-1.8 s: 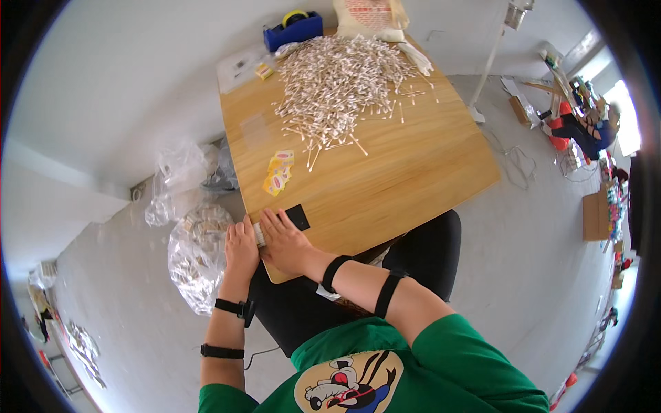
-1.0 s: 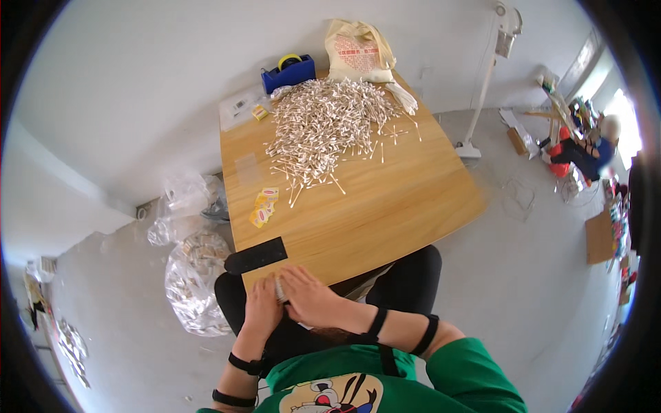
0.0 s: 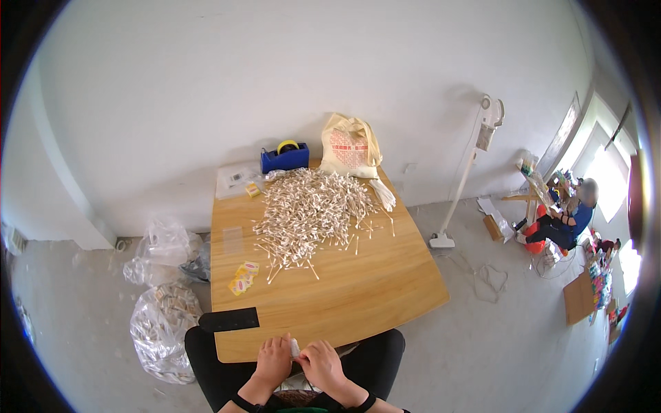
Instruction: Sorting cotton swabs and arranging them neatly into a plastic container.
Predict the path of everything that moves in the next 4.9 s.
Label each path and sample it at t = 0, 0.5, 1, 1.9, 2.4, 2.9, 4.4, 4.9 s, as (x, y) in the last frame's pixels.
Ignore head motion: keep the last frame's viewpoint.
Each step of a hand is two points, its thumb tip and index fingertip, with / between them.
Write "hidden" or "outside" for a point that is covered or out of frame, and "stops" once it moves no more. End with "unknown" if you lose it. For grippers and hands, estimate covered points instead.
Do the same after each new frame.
clear packet of cotton swabs: (294, 348) (296, 347) (300, 350) (290, 370) (291, 374) (290, 374) (295, 376) (291, 363)
left hand: (290, 355)/(286, 335) (292, 354)/(288, 333) (296, 355)/(292, 334) (301, 381)/(309, 369) (300, 385)/(310, 375) (298, 385)/(310, 374) (303, 393)/(322, 377) (301, 378)/(309, 371)
right hand: (298, 359)/(304, 357) (300, 358)/(307, 357) (303, 358)/(310, 356) (308, 360)/(311, 354) (309, 365)/(313, 359) (309, 365)/(312, 359) (318, 364)/(318, 360) (295, 356)/(295, 349)

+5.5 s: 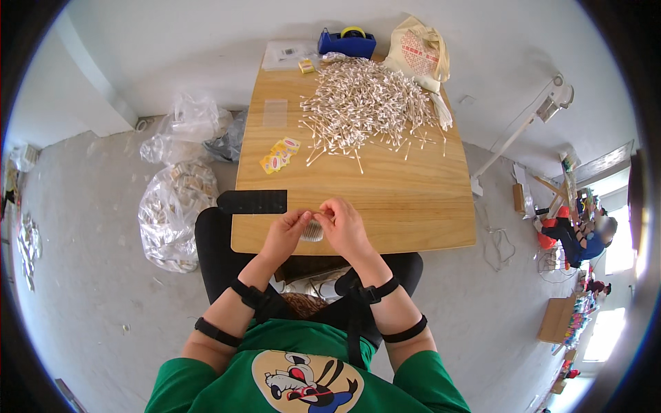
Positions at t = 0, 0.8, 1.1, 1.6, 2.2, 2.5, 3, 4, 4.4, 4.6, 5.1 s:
clear packet of cotton swabs: (312, 229) (307, 235) (305, 231) (307, 245) (310, 258) (304, 258) (304, 255) (316, 247) (308, 230) stops
left hand: (310, 216)/(317, 215) (300, 231)/(307, 226) (301, 228)/(307, 225) (307, 234)/(309, 232) (302, 240)/(306, 241) (302, 242)/(302, 243) (297, 245)/(298, 245) (310, 240)/(304, 236) (305, 221)/(308, 220) (301, 221)/(308, 223) (310, 229)/(311, 222)
right hand: (318, 215)/(324, 212) (311, 230)/(320, 231) (309, 227)/(318, 228) (315, 235)/(319, 235) (325, 249)/(327, 250) (320, 250)/(323, 247) (317, 252)/(323, 248) (324, 238)/(327, 235) (312, 222)/(316, 223) stops

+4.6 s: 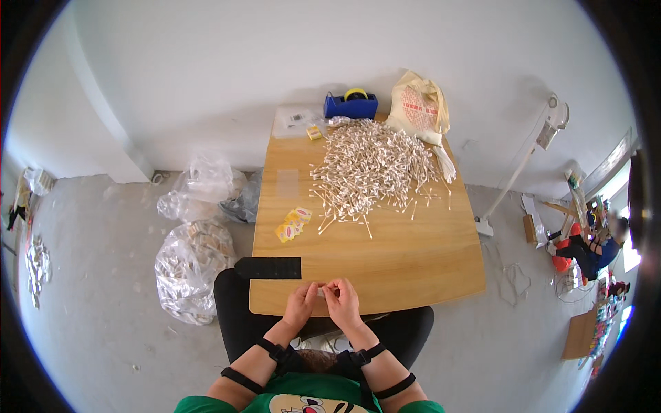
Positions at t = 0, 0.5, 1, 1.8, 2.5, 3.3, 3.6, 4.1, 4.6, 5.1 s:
clear packet of cotton swabs: (320, 292) (317, 291) (326, 328) (335, 339) (339, 330) (354, 302) (358, 303) (347, 310) (332, 315) (333, 321)
left hand: (314, 284)/(321, 285) (323, 291)/(324, 285) (338, 336)/(337, 328) (340, 355)/(342, 343) (340, 351)/(348, 324) (340, 321)/(341, 298) (345, 328)/(344, 294) (359, 331)/(342, 281) (309, 287)/(325, 295) (330, 310)/(328, 305)
right hand: (324, 287)/(329, 288) (327, 285)/(329, 285) (331, 321)/(338, 319) (332, 329)/(339, 326) (342, 316)/(348, 315) (374, 278)/(372, 286) (380, 276)/(374, 283) (360, 281)/(351, 286) (342, 299)/(346, 302) (341, 298)/(344, 300)

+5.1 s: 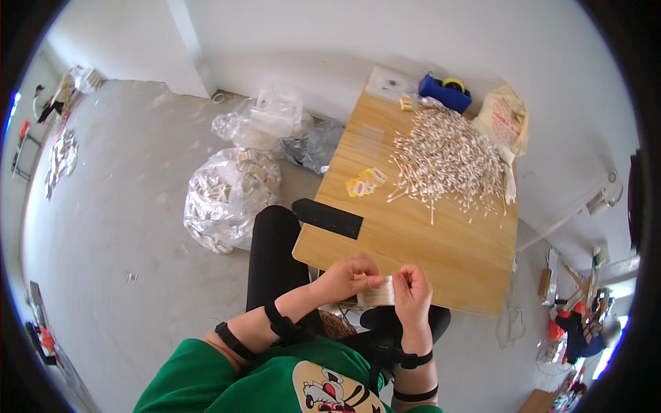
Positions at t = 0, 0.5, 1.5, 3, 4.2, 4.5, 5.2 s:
clear packet of cotton swabs: (377, 292) (258, 238) hidden hidden hidden hidden hidden
small empty clear plastic bag: (370, 140) (370, 140) (370, 140) (374, 268) (387, 276) (383, 279) (374, 274)
left hand: (380, 279)/(377, 274) (249, 229)/(248, 229) (335, 157)/(338, 146) (370, 265)/(367, 268) (379, 283)/(369, 284) (379, 283)/(373, 283) (367, 293)/(377, 273)
right hand: (395, 272)/(396, 274) (388, 246)/(390, 250) (372, 246)/(376, 249) (377, 278)/(380, 263) (389, 286)/(393, 281) (383, 288)/(389, 285) (378, 289)/(375, 276)

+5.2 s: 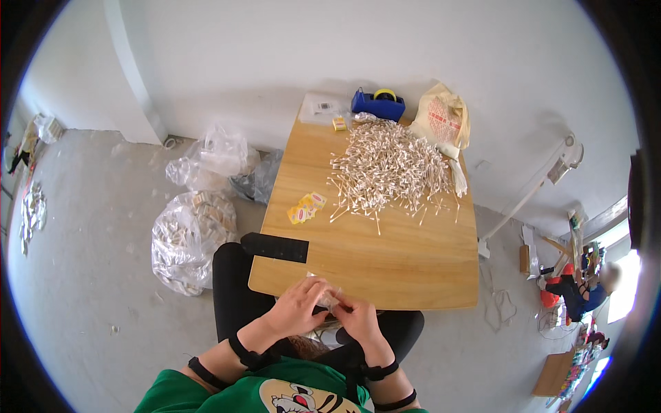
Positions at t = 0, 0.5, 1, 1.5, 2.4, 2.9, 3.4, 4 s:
small empty clear plastic bag: (324, 293) (327, 300) (281, 267) (247, 239) (261, 244) stops
left hand: (325, 312)/(329, 291) (325, 308)/(332, 288) (271, 278)/(267, 263) (246, 250)/(250, 234) (266, 261)/(278, 230) (314, 264)/(315, 240) (339, 235)/(337, 217) (320, 264)/(330, 257)
right hand: (337, 306)/(332, 295) (326, 307)/(324, 301) (326, 280)/(325, 274) (347, 268)/(347, 258) (347, 268)/(347, 260) (347, 267)/(346, 260) (371, 235)/(373, 222) (371, 263)/(367, 257)

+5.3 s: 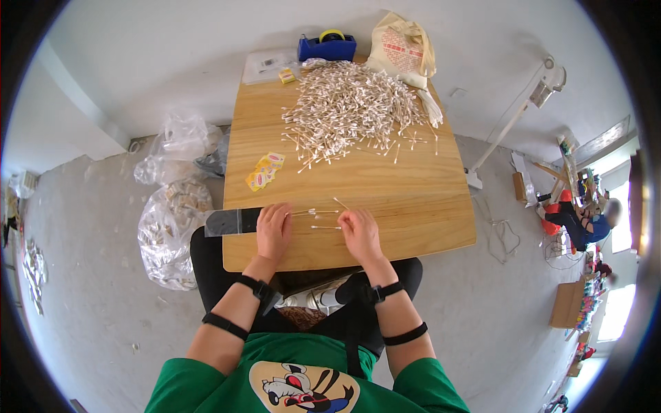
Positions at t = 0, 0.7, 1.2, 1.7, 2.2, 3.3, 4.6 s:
wooden cotton swab: hidden (328, 254) (317, 234) (309, 217) (310, 217) (310, 218) hidden
left hand: (289, 213)/(290, 208) (316, 255)/(316, 254) (293, 230)/(289, 232) (294, 214)/(292, 204) (296, 224)/(293, 210) (298, 221)/(297, 216) (283, 204)/(285, 190)
right hand: (342, 220)/(344, 219) (336, 252)/(340, 251) (373, 282)/(374, 282) (429, 331)/(434, 330) (414, 240)/(418, 241) (337, 212)/(337, 209) (319, 211)/(319, 206)

